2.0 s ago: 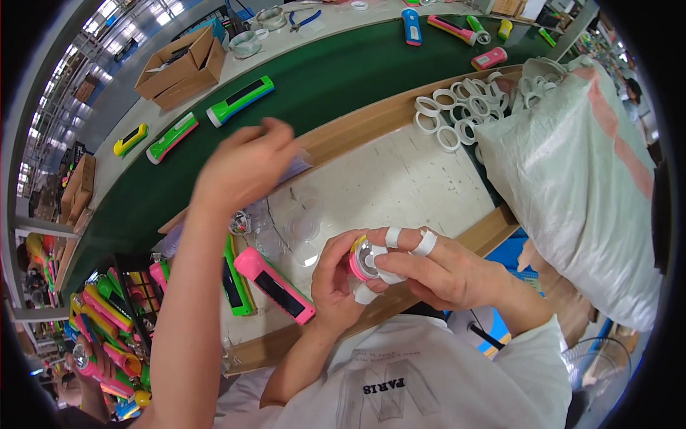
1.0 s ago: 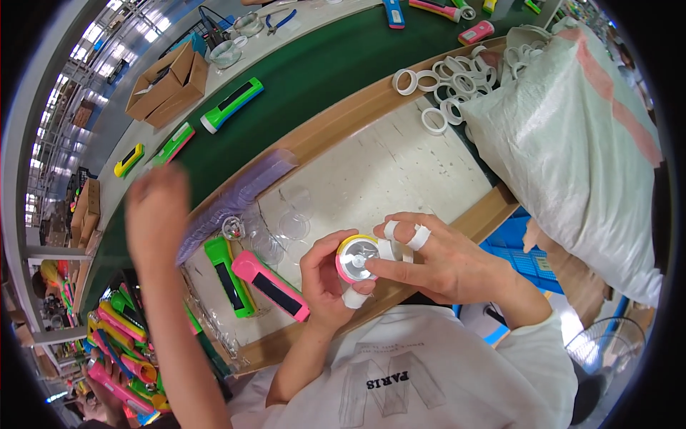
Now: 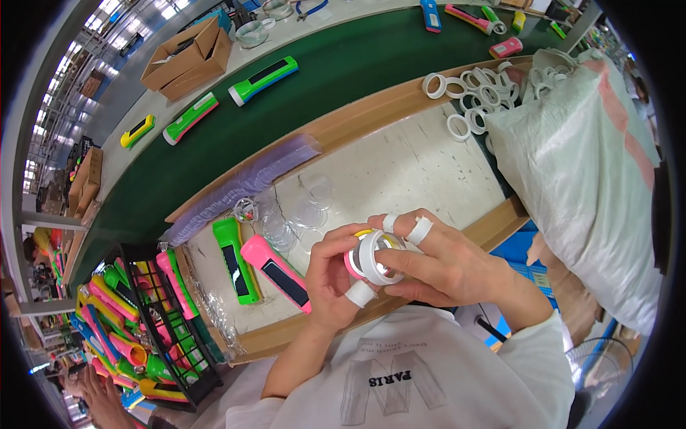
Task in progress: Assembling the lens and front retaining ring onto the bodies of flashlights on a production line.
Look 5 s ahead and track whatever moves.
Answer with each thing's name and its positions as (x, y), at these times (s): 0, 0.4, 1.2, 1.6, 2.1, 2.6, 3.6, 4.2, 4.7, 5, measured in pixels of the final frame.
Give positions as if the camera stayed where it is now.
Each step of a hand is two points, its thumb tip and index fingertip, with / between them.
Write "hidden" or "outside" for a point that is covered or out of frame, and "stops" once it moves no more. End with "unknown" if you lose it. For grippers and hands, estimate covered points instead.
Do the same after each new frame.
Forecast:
pink and yellow flashlight: (362, 257) (370, 257) (364, 269) (370, 269) (367, 270) (370, 270) (363, 271) (362, 267) (374, 255) (373, 274)
white retaining ring: (379, 257) (384, 259) (391, 273) (402, 271) (401, 279) (410, 274) (404, 274) (403, 266) (395, 253) (378, 220)
left hand: (383, 279)/(357, 241) (369, 274)/(368, 236) (393, 285)/(405, 272) (405, 286)/(410, 280) (408, 293)/(408, 288) (412, 294)/(414, 289) (403, 294)/(407, 281) (402, 286)/(406, 279) (389, 275)/(393, 248) (363, 253)/(395, 235)
right hand: (393, 294)/(380, 261) (386, 295)/(391, 253) (412, 296)/(388, 247) (424, 292)/(397, 243) (436, 289)/(393, 263) (425, 300)/(395, 256) (423, 303)/(403, 260) (416, 295)/(405, 238) (391, 281)/(398, 233) (398, 208)/(379, 200)

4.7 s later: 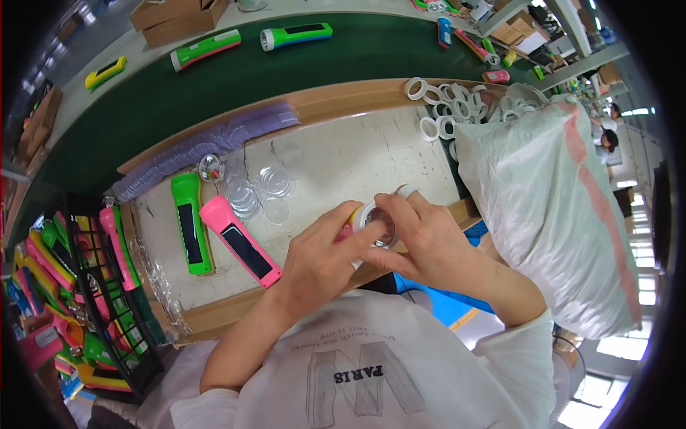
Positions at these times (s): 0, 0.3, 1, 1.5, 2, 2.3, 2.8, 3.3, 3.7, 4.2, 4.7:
pink and yellow flashlight: (354, 226) (351, 245) (378, 194) (387, 279) (343, 194) (326, 142) (368, 181) (368, 171) (431, 238) (366, 142) (342, 44)
white retaining ring: (376, 226) (367, 193) (387, 219) (402, 239) (373, 148) (356, 100) (377, 114) (399, 131) (458, 186) (397, 115) (377, 48)
left hand: (364, 250)/(378, 219) (352, 220)/(371, 211) (377, 219)/(367, 181) (396, 304)/(390, 275) (373, 215)/(360, 194) (357, 159)/(343, 143) (370, 211)/(362, 180) (390, 200)/(378, 176) (434, 285)/(429, 265) (378, 165)/(365, 138) (295, 187)/(312, 159)
right hand: (370, 254)/(381, 207) (393, 180)/(367, 173) (388, 157)/(381, 149) (399, 226)/(390, 220) (412, 132)/(384, 150) (402, 134)/(392, 143) (394, 144)/(389, 145) (415, 113)/(390, 121) (468, 194)/(434, 165) (409, 118)/(411, 98) (400, 101)/(409, 95)

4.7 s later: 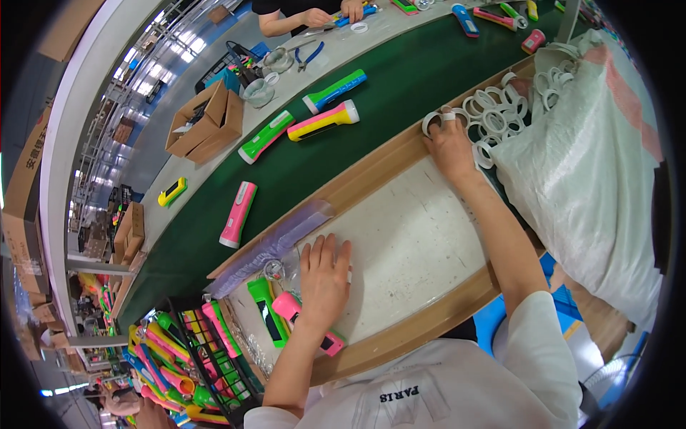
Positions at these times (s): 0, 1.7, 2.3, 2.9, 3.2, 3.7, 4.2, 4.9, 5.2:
pink and green flashlight: (221, 328) (221, 328) (221, 328) (221, 328) (221, 328) (221, 328) (212, 318) (381, 308) (381, 324)
white retaining ring: (432, 124) (400, 294) (393, 281) (428, 231) (444, 225) stops
green and yellow flashlight: (268, 312) (263, 327) (271, 343) stops
clear round lens: hidden hidden hidden hidden (387, 273) (396, 276) (381, 304) hidden hidden
left hand: (344, 271)/(349, 245) (267, 332)/(243, 317) (327, 262)/(329, 248) (334, 266)/(338, 255) (371, 282)/(373, 272) (175, 339)/(167, 330) (223, 322)/(206, 319) (396, 324)/(379, 290) (400, 332)/(372, 289)
right hand: (428, 140)/(435, 128) (407, 311)/(393, 284) (395, 300)/(388, 265) (429, 249)/(422, 217) (394, 286)/(391, 265) (400, 270)/(398, 266) (381, 295)/(379, 293) (400, 311)/(403, 306) (385, 352)/(390, 347)

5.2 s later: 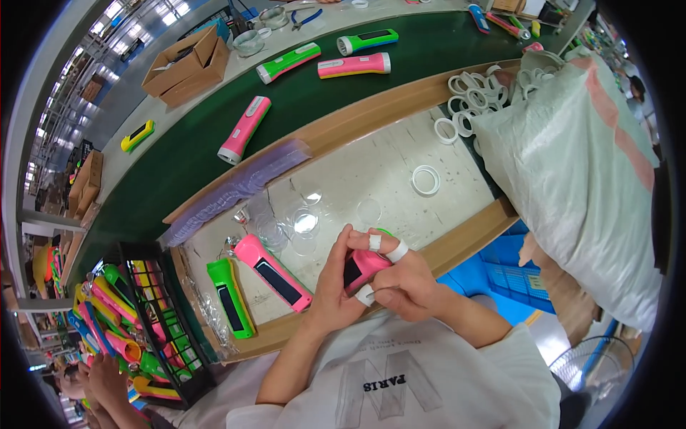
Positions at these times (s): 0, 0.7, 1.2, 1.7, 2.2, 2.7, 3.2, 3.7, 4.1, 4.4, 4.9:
white retaining ring: (426, 180) (426, 180) (426, 180) (426, 180) (426, 180) (426, 180) (426, 180) (425, 177) (397, 255) (376, 263) (385, 271)
clear round lens: hidden hidden hidden hidden hidden (371, 266) (367, 265) (368, 265) (362, 260) (368, 264) (390, 269)
left hand: (380, 281)/(353, 229) (384, 289)/(355, 241) (391, 294)/(366, 249) (388, 293)/(363, 247) (381, 294)/(355, 254) (385, 293)/(355, 244) (375, 286)/(358, 245) (380, 285)/(357, 249) (376, 281)/(349, 243) (370, 281)/(353, 242) (380, 286)/(392, 269)
right hand: (374, 291)/(379, 285) (375, 257)/(372, 244) (394, 270)/(390, 256) (399, 306)/(406, 300) (396, 298)/(400, 286) (380, 259)/(377, 249) (387, 261)/(382, 243) (423, 199)/(429, 178) (395, 281)/(381, 239) (382, 296)/(380, 254) (387, 303)/(395, 265)

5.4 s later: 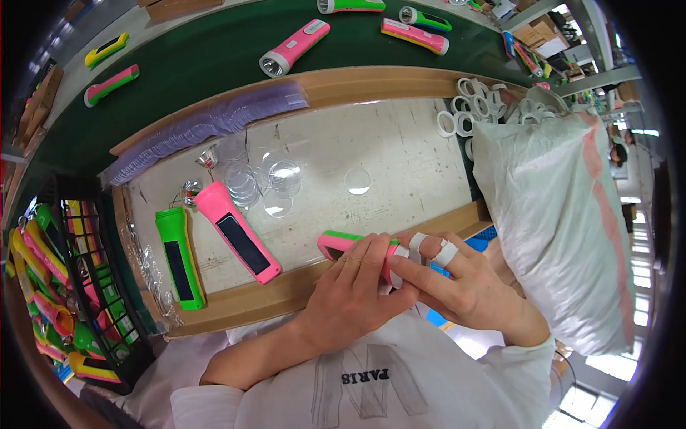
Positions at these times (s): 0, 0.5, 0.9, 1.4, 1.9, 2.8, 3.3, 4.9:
pink and green flashlight: (357, 252) (363, 249) (365, 251) (357, 245) (364, 249) (345, 259) (337, 232) (287, 40)
white retaining ring: (399, 267) (398, 254) (400, 257) (387, 252) (405, 258) (357, 227) (362, 214) (314, 21)
clear round lens: hidden hidden hidden hidden hidden (378, 226) (390, 213) hidden
left hand: (392, 281)/(406, 274) (385, 270)/(400, 261) (388, 273)/(397, 264) (386, 272)/(392, 267) (390, 272)/(401, 267) (365, 282)/(384, 250) (385, 270)/(377, 227) (441, 99)/(442, 101)
right hand: (412, 291)/(403, 248) (418, 280)/(409, 238) (411, 287)/(417, 227) (406, 281)/(389, 236) (404, 283)/(409, 228) (396, 291)/(385, 205) (396, 259)/(379, 180) (359, 219)/(358, 188)

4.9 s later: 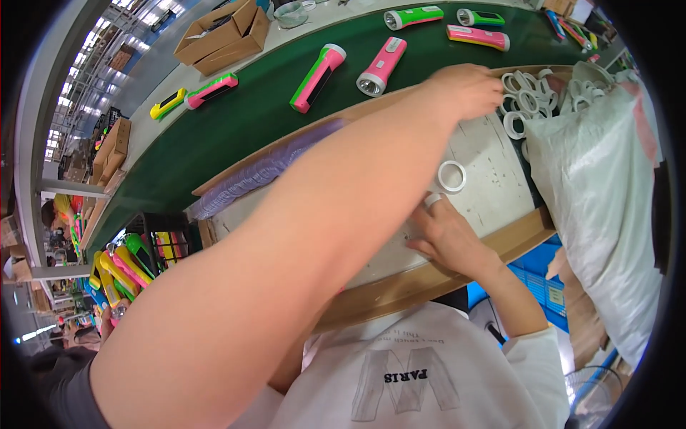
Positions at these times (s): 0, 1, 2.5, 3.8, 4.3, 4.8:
pink and green flashlight: hidden (408, 264) (370, 275) (389, 272) (389, 268) (412, 264)
white retaining ring: hidden hidden (424, 187) (428, 186) (411, 258) (419, 276)
clear round lens: hidden hidden (399, 203) (397, 276) (391, 270) (418, 275)
left hand: (483, 103)/(485, 105) (466, 234)/(481, 210) (388, 306)/(363, 254) (404, 295)/(380, 249) (407, 287)/(380, 243) (409, 299)/(397, 251)
right hand: (415, 240)/(411, 211) (439, 253)/(433, 226) (400, 215)/(401, 210) (430, 210)/(435, 194) (421, 287)/(420, 268) (416, 311)/(429, 271)

